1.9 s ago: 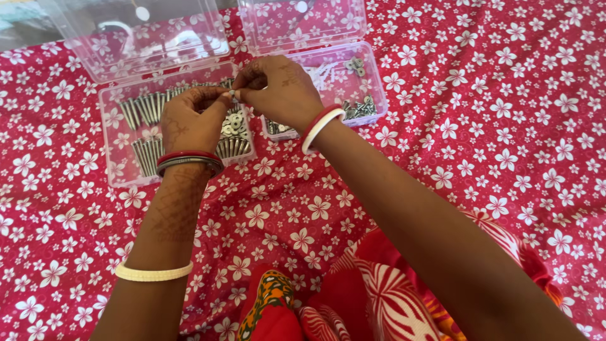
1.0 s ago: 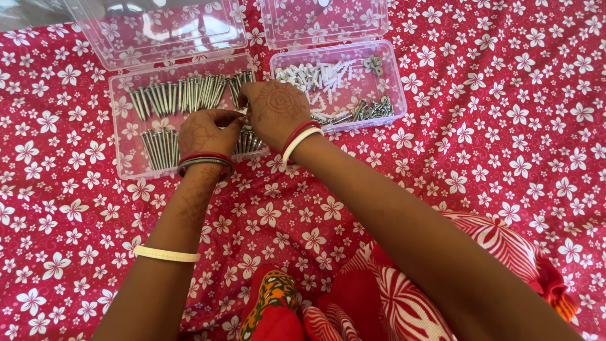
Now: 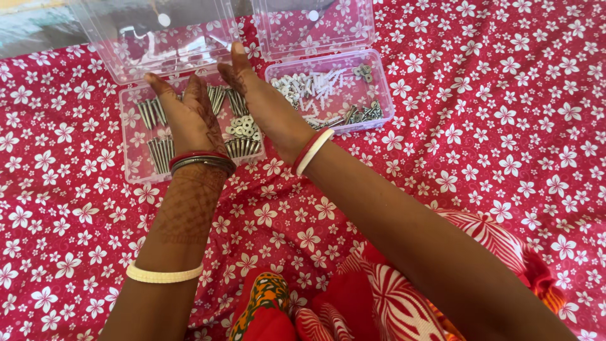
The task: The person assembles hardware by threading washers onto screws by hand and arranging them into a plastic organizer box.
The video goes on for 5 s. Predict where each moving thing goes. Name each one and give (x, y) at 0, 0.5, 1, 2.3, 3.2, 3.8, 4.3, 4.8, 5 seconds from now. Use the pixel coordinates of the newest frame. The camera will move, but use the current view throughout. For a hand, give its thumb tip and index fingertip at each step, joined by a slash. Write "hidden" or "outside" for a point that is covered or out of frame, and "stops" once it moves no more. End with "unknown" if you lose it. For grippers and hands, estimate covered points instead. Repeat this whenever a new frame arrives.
left hand: (142, 82)/(155, 82) (209, 48)/(259, 52) (289, 55)/(280, 55) (330, 55)/(346, 67) (332, 55)/(347, 68) (330, 55)/(348, 67) (356, 75)/(356, 67) (347, 56)/(347, 54) (341, 63)/(341, 61)
right hand: (241, 49)/(223, 64) (344, 30)/(306, 37) (408, 46)/(372, 53) (369, 78)/(367, 75) (369, 85)/(370, 77) (365, 84)/(367, 79) (368, 66)/(372, 63) (369, 51)/(366, 49) (365, 58)/(360, 57)

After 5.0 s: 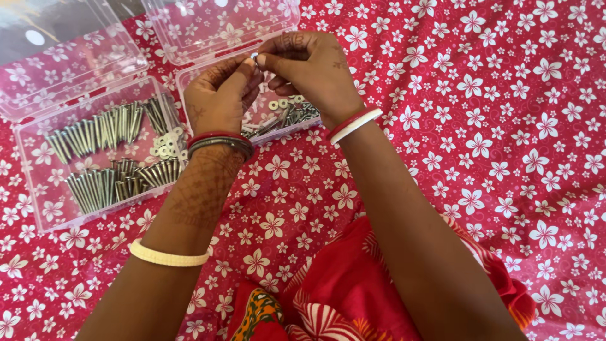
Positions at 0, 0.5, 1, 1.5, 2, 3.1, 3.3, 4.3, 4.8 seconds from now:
small metal washer: (255, 57) (231, 92) (169, 120) (149, 149) (158, 154) hidden hidden hidden hidden
left hand: (246, 64)/(248, 61) (223, 96)/(226, 92) (161, 125)/(167, 122) (145, 155)/(149, 152) (161, 161)/(158, 158) (30, 108)/(90, 91) (57, 87)/(110, 80) (213, 68)/(251, 65) (229, 62)/(267, 85)
right hand: (264, 57)/(262, 55) (237, 93)/(235, 87) (173, 121)/(175, 115) (155, 148)/(155, 141) (157, 149)/(155, 146) (170, 56)/(172, 68) (201, 49)/(193, 62) (272, 76)/(267, 72) (275, 97)/(279, 92)

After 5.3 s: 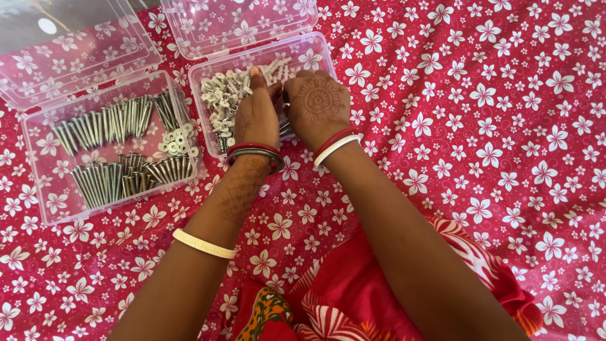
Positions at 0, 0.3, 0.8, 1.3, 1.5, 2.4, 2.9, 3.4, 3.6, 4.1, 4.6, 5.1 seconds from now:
small metal washer: hidden hidden (283, 86) (275, 84) (273, 84) (193, 129) (172, 149) (166, 148) hidden hidden hidden hidden
left hand: (254, 69)/(282, 89) (266, 79)/(281, 97) (277, 90)/(277, 84) (269, 84)/(271, 83) (266, 84)/(266, 83) (185, 132)/(185, 129) (167, 151)/(163, 148) (165, 149)/(164, 143) (135, 133)/(150, 138) (34, 119)/(101, 98) (148, 66)/(168, 57) (282, 73)/(294, 81)
right hand: (290, 98)/(291, 99) (285, 93)/(289, 95) (289, 82)/(287, 74) (280, 83)/(280, 82) (279, 83)/(277, 79) (198, 128)/(199, 122) (171, 144)/(173, 138) (167, 145)/(169, 143) (147, 133)/(154, 126) (153, 69)/(155, 82) (290, 19)/(252, 40) (310, 89)/(303, 79)

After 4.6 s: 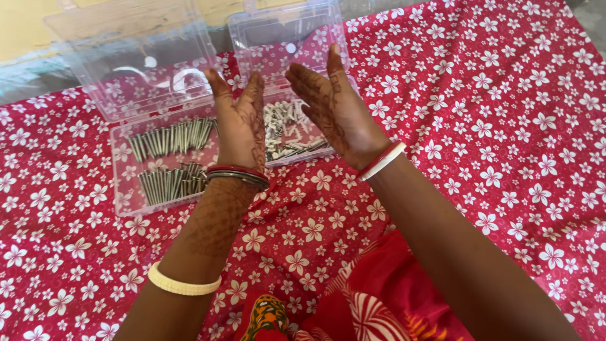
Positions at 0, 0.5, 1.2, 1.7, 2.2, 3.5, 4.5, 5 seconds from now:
small metal washer: hidden hidden hidden hidden hidden (288, 118) (217, 152) hidden
left hand: (207, 80)/(216, 74) (316, 93)/(324, 101) (316, 129)/(318, 116) (315, 130)/(315, 120) (317, 132)/(315, 127) (281, 119)/(280, 114) (219, 162)/(216, 156) (104, 143)/(164, 106)
right hand: (340, 49)/(295, 64) (340, 108)/(333, 100) (331, 118)/(334, 115) (328, 118)/(328, 118) (326, 125)/(328, 121) (295, 120)/(295, 115) (214, 147)/(216, 145) (243, 84)/(223, 91)

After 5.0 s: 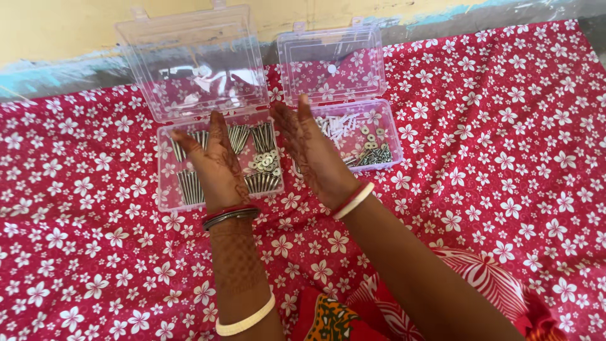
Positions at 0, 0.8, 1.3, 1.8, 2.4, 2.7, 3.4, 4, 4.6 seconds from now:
small metal washer: hidden hidden hidden hidden (364, 131) (372, 133) (355, 138) (271, 145) (260, 159)
left hand: (173, 141)/(219, 113) (309, 121)/(323, 115) (339, 111)/(364, 124) (345, 114)/(359, 129) (359, 132)/(357, 129) (366, 134)/(362, 131) (351, 140)/(345, 140) (266, 148)/(264, 145) (255, 163)/(252, 162)
right hand: (310, 102)/(278, 105) (427, 114)/(388, 119) (372, 134)/(366, 127) (365, 139)/(367, 134) (368, 134)/(371, 131) (378, 135)/(378, 130) (363, 140)/(360, 134) (279, 143)/(280, 137) (267, 160)/(268, 154)

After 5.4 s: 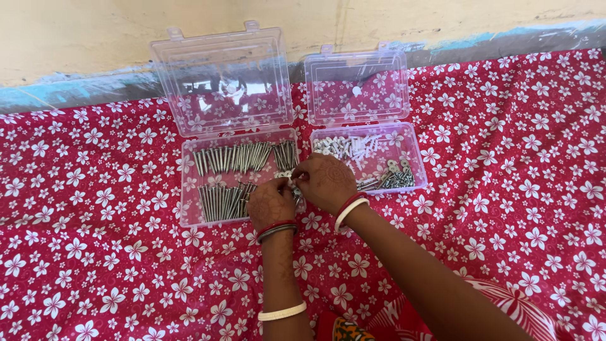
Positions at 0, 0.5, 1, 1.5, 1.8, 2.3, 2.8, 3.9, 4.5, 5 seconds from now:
small metal washer: hidden hidden hidden hidden hidden hidden hidden (399, 156) (383, 148) (347, 156)
left hand: (286, 185)/(284, 181) (223, 155)/(249, 135) (266, 141)/(278, 122) (352, 127)/(339, 115) (383, 122)/(370, 113) (391, 133)/(382, 129) (390, 145)/(392, 171) (393, 156)/(390, 154) (374, 144)/(373, 141) (338, 156)/(337, 153)
right hand: (299, 181)/(298, 177) (337, 132)/(307, 134) (438, 125)/(374, 120) (492, 128)/(424, 121) (504, 135)/(440, 130) (484, 143)/(434, 143) (408, 165)/(401, 162) (407, 158)/(405, 153) (397, 149)/(389, 144) (360, 156)/(354, 154)

